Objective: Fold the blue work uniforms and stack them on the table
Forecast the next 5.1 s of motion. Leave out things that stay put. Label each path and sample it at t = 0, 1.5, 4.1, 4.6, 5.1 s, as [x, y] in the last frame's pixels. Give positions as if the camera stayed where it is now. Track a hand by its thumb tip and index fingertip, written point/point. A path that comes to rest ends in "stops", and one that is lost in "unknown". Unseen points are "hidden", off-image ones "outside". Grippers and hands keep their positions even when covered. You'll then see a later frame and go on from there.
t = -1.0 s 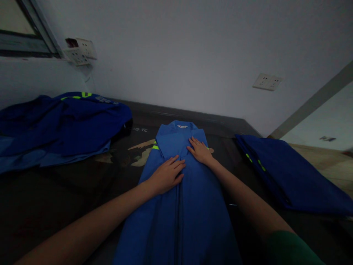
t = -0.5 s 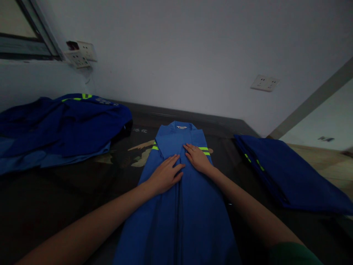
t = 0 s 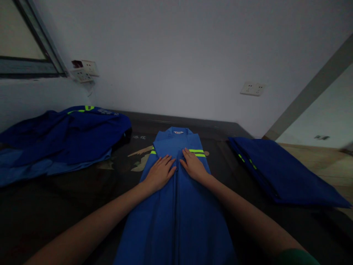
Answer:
light blue work jacket: [178, 193] [181, 239] [191, 213] [190, 214] [191, 216]
left hand: [176, 168]/[175, 160] outside unknown
right hand: [180, 160]/[182, 151] outside [212, 164]/[207, 160] [210, 157]/[208, 155] [211, 160]/[211, 150]

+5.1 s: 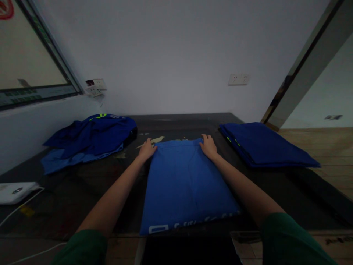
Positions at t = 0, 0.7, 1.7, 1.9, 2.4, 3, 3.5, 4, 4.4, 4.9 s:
light blue work jacket: [184, 181] [186, 182] [187, 190] stops
right hand: [200, 143]/[200, 135] [197, 149]/[198, 143] [201, 173]/[201, 162] [200, 175]/[200, 164] [197, 201]/[196, 181] [207, 208]/[200, 190] [207, 218]/[192, 204] [213, 236]/[200, 213] [216, 237]/[202, 216] [210, 226]/[201, 219]

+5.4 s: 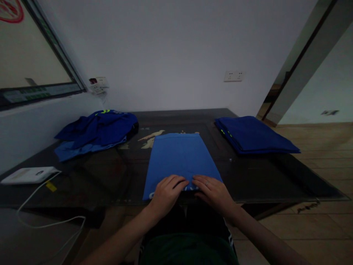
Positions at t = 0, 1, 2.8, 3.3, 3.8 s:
light blue work jacket: [180, 160] [180, 160] [185, 161] [240, 128] [256, 135]
left hand: [180, 187]/[188, 183] [184, 184]/[187, 170] unknown
right hand: [199, 189]/[192, 184] [197, 183]/[194, 168] [211, 166]/[203, 153] [271, 122]/[263, 115] [286, 133]/[281, 131]

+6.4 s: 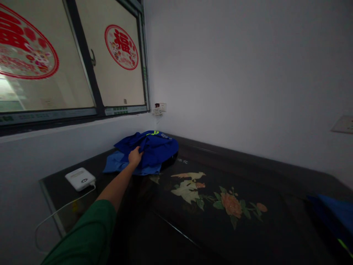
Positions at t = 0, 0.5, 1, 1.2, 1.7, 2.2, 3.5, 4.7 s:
dark blue jacket with reflective stripe: [150, 146] [154, 134] [239, 258] hidden hidden hidden hidden hidden
left hand: [143, 152]/[140, 148] [145, 118]/[144, 116] [187, 134]/[187, 132] outside/[246, 261] [228, 212]/[210, 212] unknown

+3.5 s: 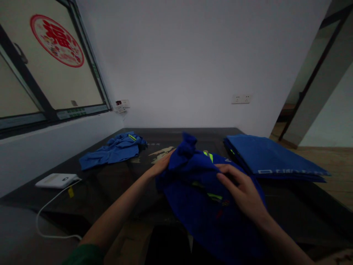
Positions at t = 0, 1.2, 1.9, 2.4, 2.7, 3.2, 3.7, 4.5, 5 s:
dark blue jacket with reflective stripe: [210, 188] [214, 202] [210, 192] [195, 212] [196, 224] [190, 217] [193, 219] [195, 191] [199, 207]
right hand: [216, 173]/[216, 178] [222, 201]/[216, 184] [288, 158]/[289, 161] [271, 188]/[270, 185] [259, 202]/[256, 205] [219, 179]/[222, 181] [256, 164]/[263, 148] [317, 150]/[309, 135] outside/[342, 159]

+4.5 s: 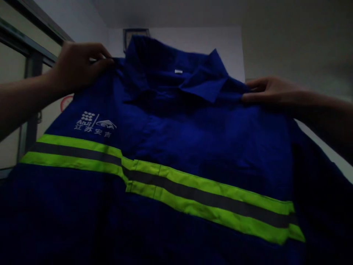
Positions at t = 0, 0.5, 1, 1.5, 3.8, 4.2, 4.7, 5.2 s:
dark blue jacket with reflective stripe: [160, 191] [152, 175] [156, 185] [164, 183] [170, 218] [182, 192] [176, 193] [177, 189]
left hand: [112, 58]/[108, 60] [116, 77]/[114, 87] [117, 76]/[119, 94] unknown
right hand: [237, 91]/[238, 98] [252, 74]/[251, 89] [242, 85]/[242, 102] [241, 76]/[244, 89] unknown

